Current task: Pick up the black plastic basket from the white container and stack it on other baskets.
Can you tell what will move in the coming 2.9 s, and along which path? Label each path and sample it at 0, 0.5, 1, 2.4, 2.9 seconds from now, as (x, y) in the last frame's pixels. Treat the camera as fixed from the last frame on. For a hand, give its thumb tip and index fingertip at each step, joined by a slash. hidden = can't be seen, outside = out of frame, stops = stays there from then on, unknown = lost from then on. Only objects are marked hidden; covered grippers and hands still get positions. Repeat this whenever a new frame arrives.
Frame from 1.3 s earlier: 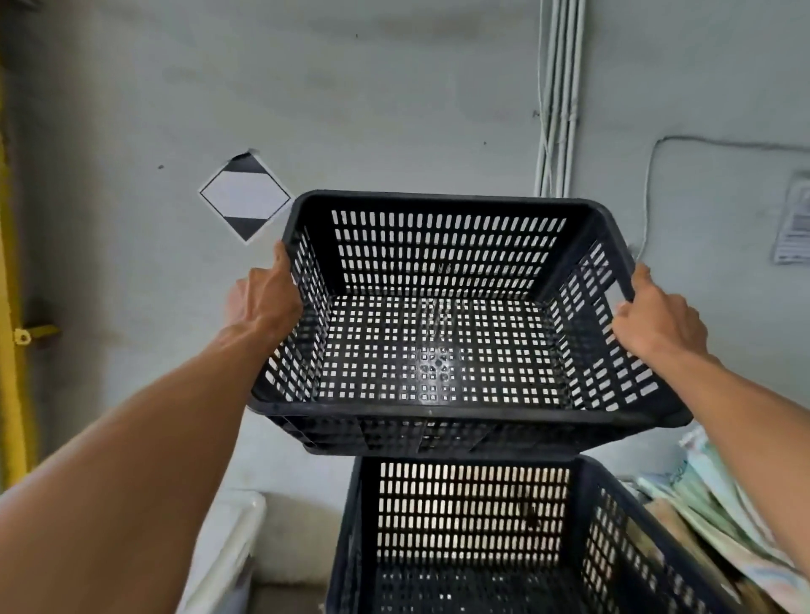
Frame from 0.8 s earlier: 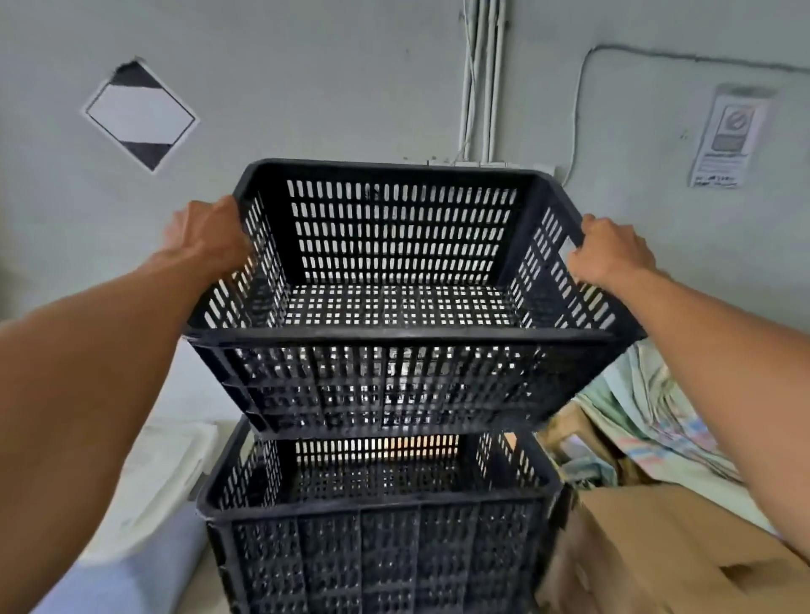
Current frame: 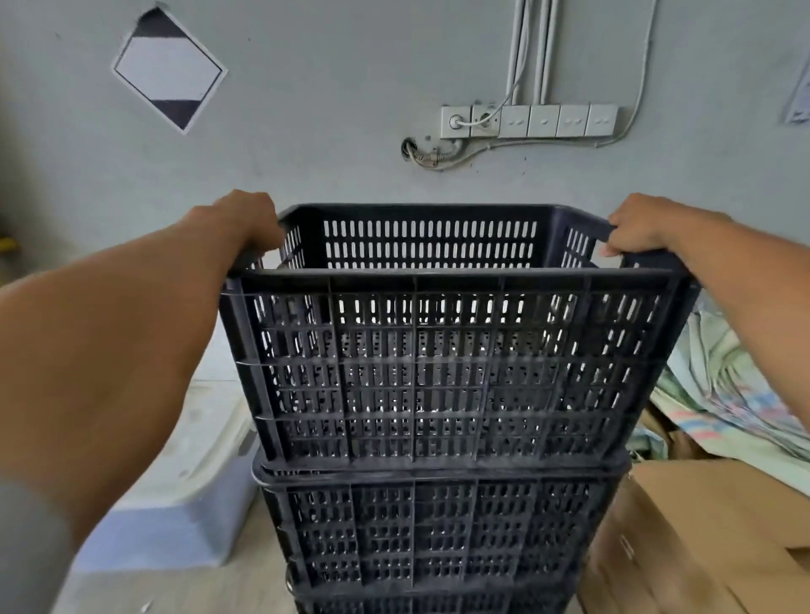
black plastic basket: (445, 339) (441, 350) (441, 351) (437, 355) (431, 354)
left hand: (272, 243)/(264, 241) (266, 253)/(259, 248) (270, 246)/(269, 237) (291, 140)/(235, 129) (264, 246)/(259, 248)
right hand: (600, 258)/(617, 242) (611, 260)/(621, 245) (620, 256)/(617, 257) (594, 121)/(634, 109) (617, 252)/(613, 256)

